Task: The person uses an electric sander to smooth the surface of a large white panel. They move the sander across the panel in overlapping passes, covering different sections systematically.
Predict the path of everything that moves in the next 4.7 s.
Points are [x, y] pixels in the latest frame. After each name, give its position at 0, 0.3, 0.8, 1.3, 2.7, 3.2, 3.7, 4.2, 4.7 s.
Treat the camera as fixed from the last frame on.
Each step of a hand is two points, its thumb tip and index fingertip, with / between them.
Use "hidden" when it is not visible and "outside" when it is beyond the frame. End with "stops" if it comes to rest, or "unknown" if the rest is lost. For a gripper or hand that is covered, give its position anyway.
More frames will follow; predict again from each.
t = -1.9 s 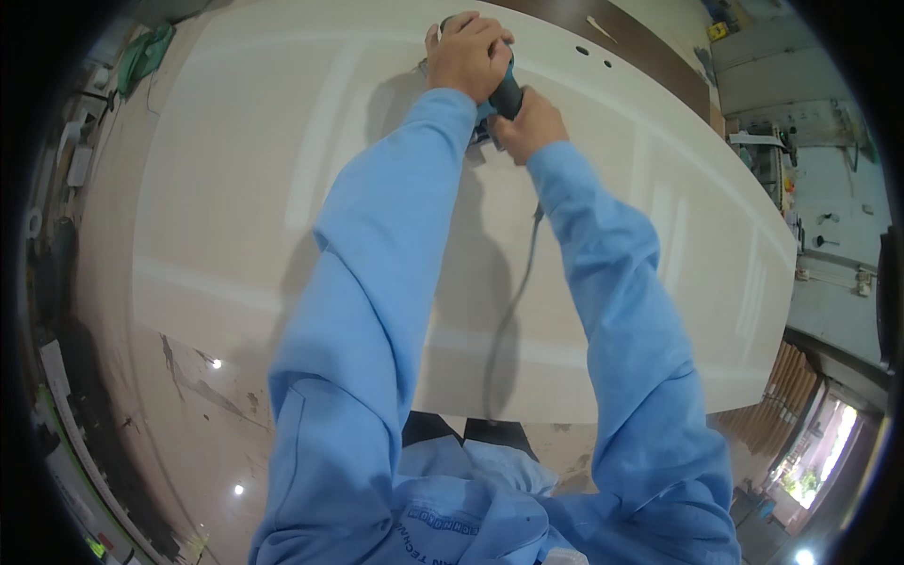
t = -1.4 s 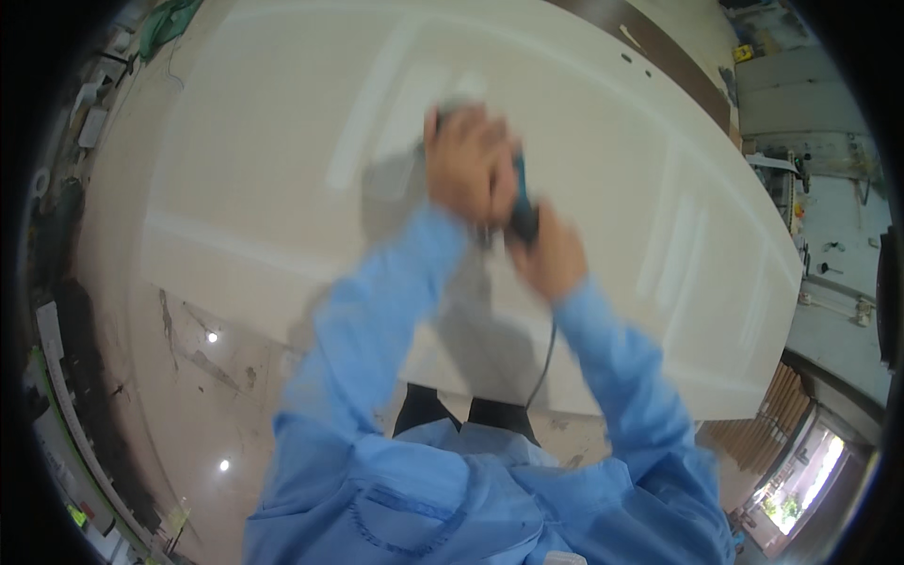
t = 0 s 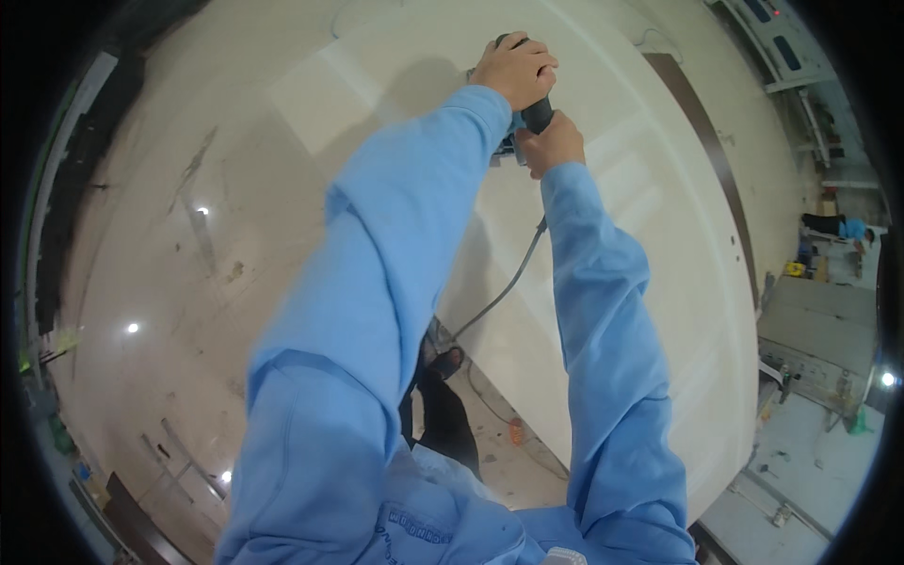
teal and black electric sander: [523, 105] [495, 241] [544, 103] [530, 51] outside outside [492, 61] [475, 127] [619, 135]
left hand: [547, 74]/[551, 71] [521, 204]/[526, 202] [582, 75]/[577, 78] [560, 30]/[554, 39] outside outside [512, 40]/[529, 38] [506, 113]/[529, 110] [656, 131]/[658, 134]
right hand: [521, 138]/[540, 138] [497, 292]/[521, 280] [534, 145]/[565, 132] [516, 88]/[540, 82] [491, 23]/[515, 18] [510, 22]/[534, 21] [463, 106]/[498, 103] [439, 174]/[475, 181] [591, 157]/[616, 170]

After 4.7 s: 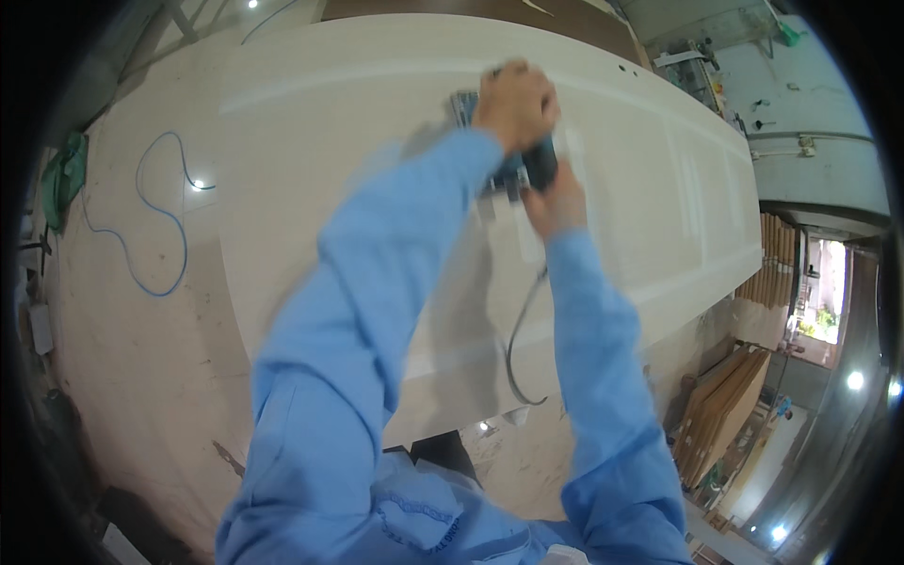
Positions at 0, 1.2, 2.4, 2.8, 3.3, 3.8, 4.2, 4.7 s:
teal and black electric sander: [518, 144] [573, 185] [457, 436] [325, 465] [589, 371] [550, 406] [635, 356] [639, 360]
left hand: [550, 113]/[547, 107] [597, 154]/[597, 153] [461, 442]/[467, 434] [298, 474]/[298, 454] [604, 352]/[607, 344] [548, 403]/[551, 386] [656, 341]/[658, 337] [650, 348]/[657, 338]
right hand: [521, 189]/[546, 174] [571, 227]/[590, 214] [477, 475]/[484, 453] [377, 485]/[365, 468] [581, 403]/[596, 381] [554, 433]/[559, 416] [624, 388]/[639, 368] [622, 396]/[636, 377]

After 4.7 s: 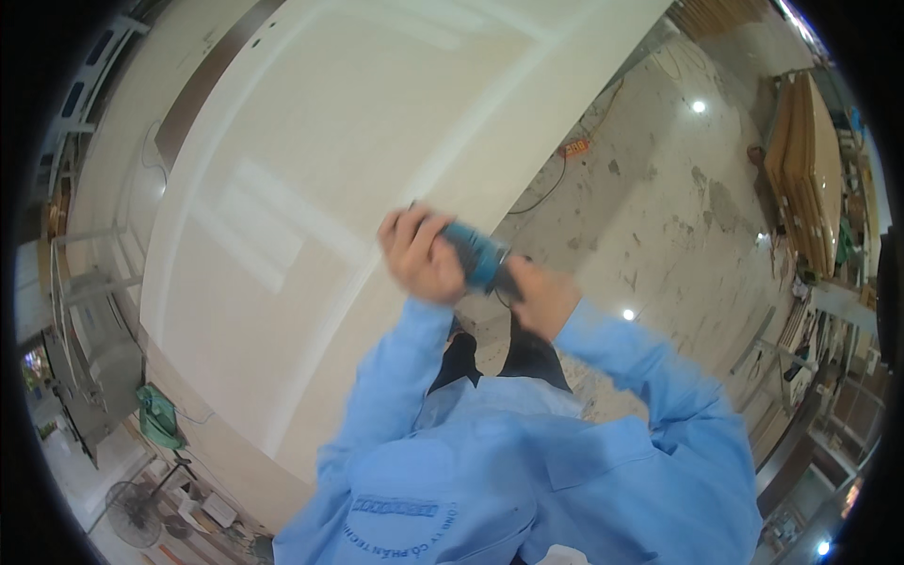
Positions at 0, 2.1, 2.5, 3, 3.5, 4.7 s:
teal and black electric sander: [466, 256] [434, 98] [384, 170] [477, 216] [478, 104] [429, 5]
left hand: [441, 242]/[445, 220] [398, 62]/[401, 69] [325, 144]/[340, 148] [442, 199]/[442, 191] [448, 66]/[456, 67] outside
right hand: [513, 299]/[510, 265] [476, 129]/[467, 99] [442, 194]/[425, 160] [541, 251]/[519, 211] [515, 135]/[516, 110] [465, 22]/outside

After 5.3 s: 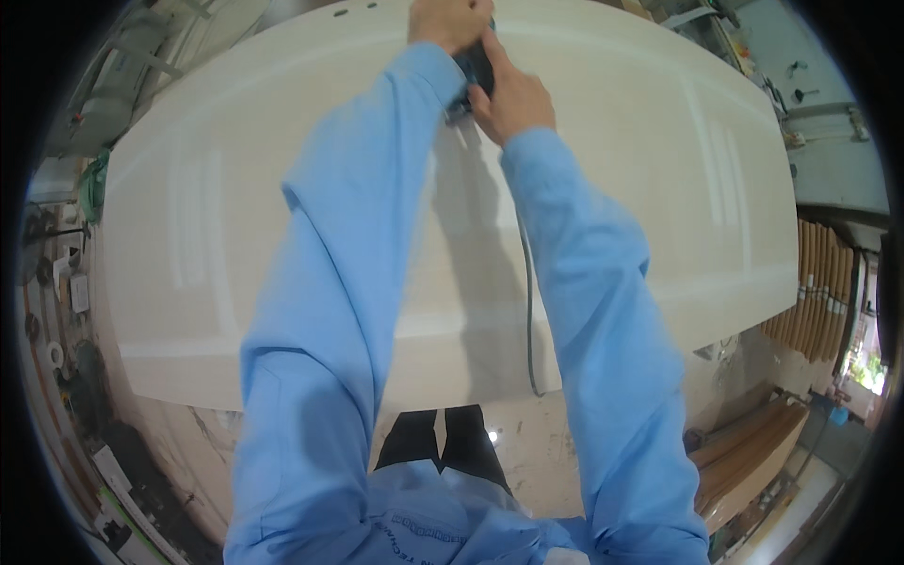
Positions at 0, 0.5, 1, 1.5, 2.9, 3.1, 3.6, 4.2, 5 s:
teal and black electric sander: [472, 64] [527, 358] [545, 350] [583, 309] [607, 373] [700, 356] [467, 373] [593, 365] [742, 317]
left hand: [485, 3]/[480, 8] [568, 384]/[582, 357] [575, 344]/[588, 322] [617, 274]/[614, 265] [594, 333]/[591, 323] [718, 315]/[710, 312] [415, 332]/[419, 327] [559, 351]/[556, 335] [758, 289]/[754, 288]
right hand: [481, 100]/[493, 43] [533, 432]/[565, 392] [542, 407]/[580, 371] [565, 368]/[610, 327] [627, 406]/[639, 385] [704, 385]/[720, 362] [517, 401]/[515, 378] [623, 391]/[626, 362] [747, 347]/[753, 329]

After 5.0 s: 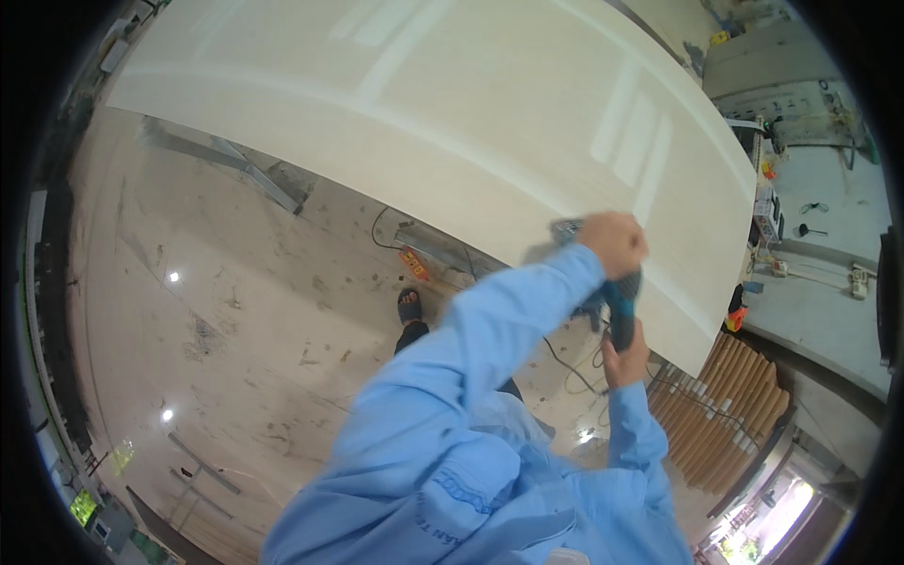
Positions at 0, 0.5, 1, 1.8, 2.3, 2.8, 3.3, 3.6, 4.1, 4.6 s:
teal and black electric sander: [610, 282] [356, 139] [633, 302] [525, 251] [522, 187] [706, 331] [672, 343] [588, 261] [700, 358] [718, 330]
left hand: [641, 246]/[636, 247] [319, 85]/[334, 93] [640, 259]/[631, 261] [505, 194]/[506, 194] [482, 122]/[484, 125] [721, 301]/[717, 304] [683, 314]/[679, 316] [568, 204]/[570, 204] [709, 333]/[707, 333] [733, 304]/[728, 304]
right hand: [608, 337]/[623, 317] [389, 193]/[406, 162] [634, 344]/[645, 319] [557, 296]/[564, 274] [560, 230]/[573, 209] [703, 356]/[710, 345] [674, 370]/[681, 357] [610, 297]/[619, 273] [697, 382]/[703, 367] [713, 353]/[721, 344]

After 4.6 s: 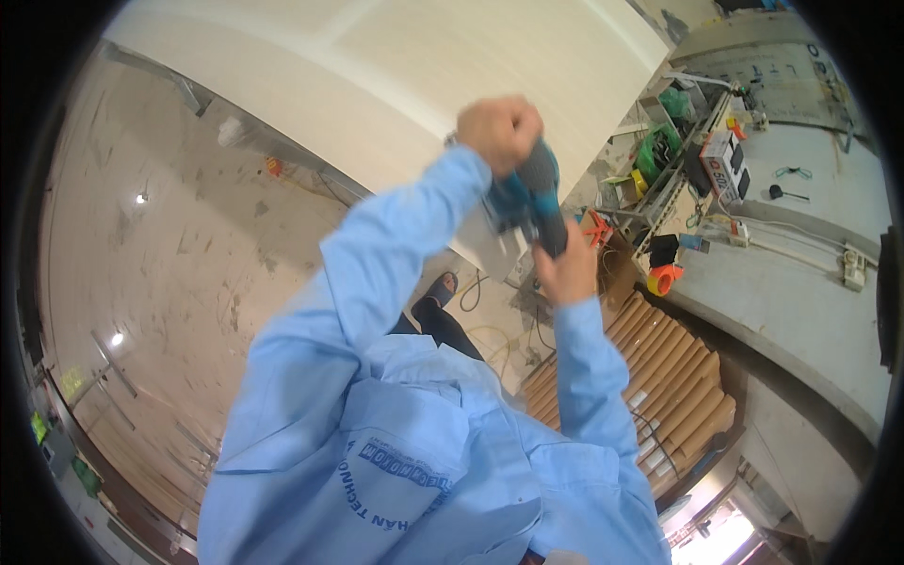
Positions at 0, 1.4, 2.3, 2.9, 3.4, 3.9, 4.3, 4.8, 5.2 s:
teal and black electric sander: [527, 186] [521, 202] [398, 94] [444, 110] [506, 22] [546, 10] [519, 202] [592, 141] [622, 120]
left hand: [530, 118]/[534, 129] [529, 135]/[531, 150] [430, 57]/[428, 51] [481, 82]/[484, 74] outside outside [554, 196]/[573, 185] [621, 119]/[629, 120] [651, 93]/[652, 102]
right hand: [538, 244]/[555, 231] [520, 267]/[540, 249] [410, 155]/[434, 135] [461, 184]/[487, 164] [501, 61]/[529, 51] [538, 43]/[560, 45] [503, 272]/[534, 264] [571, 186]/[595, 186] [600, 147]/[618, 149]

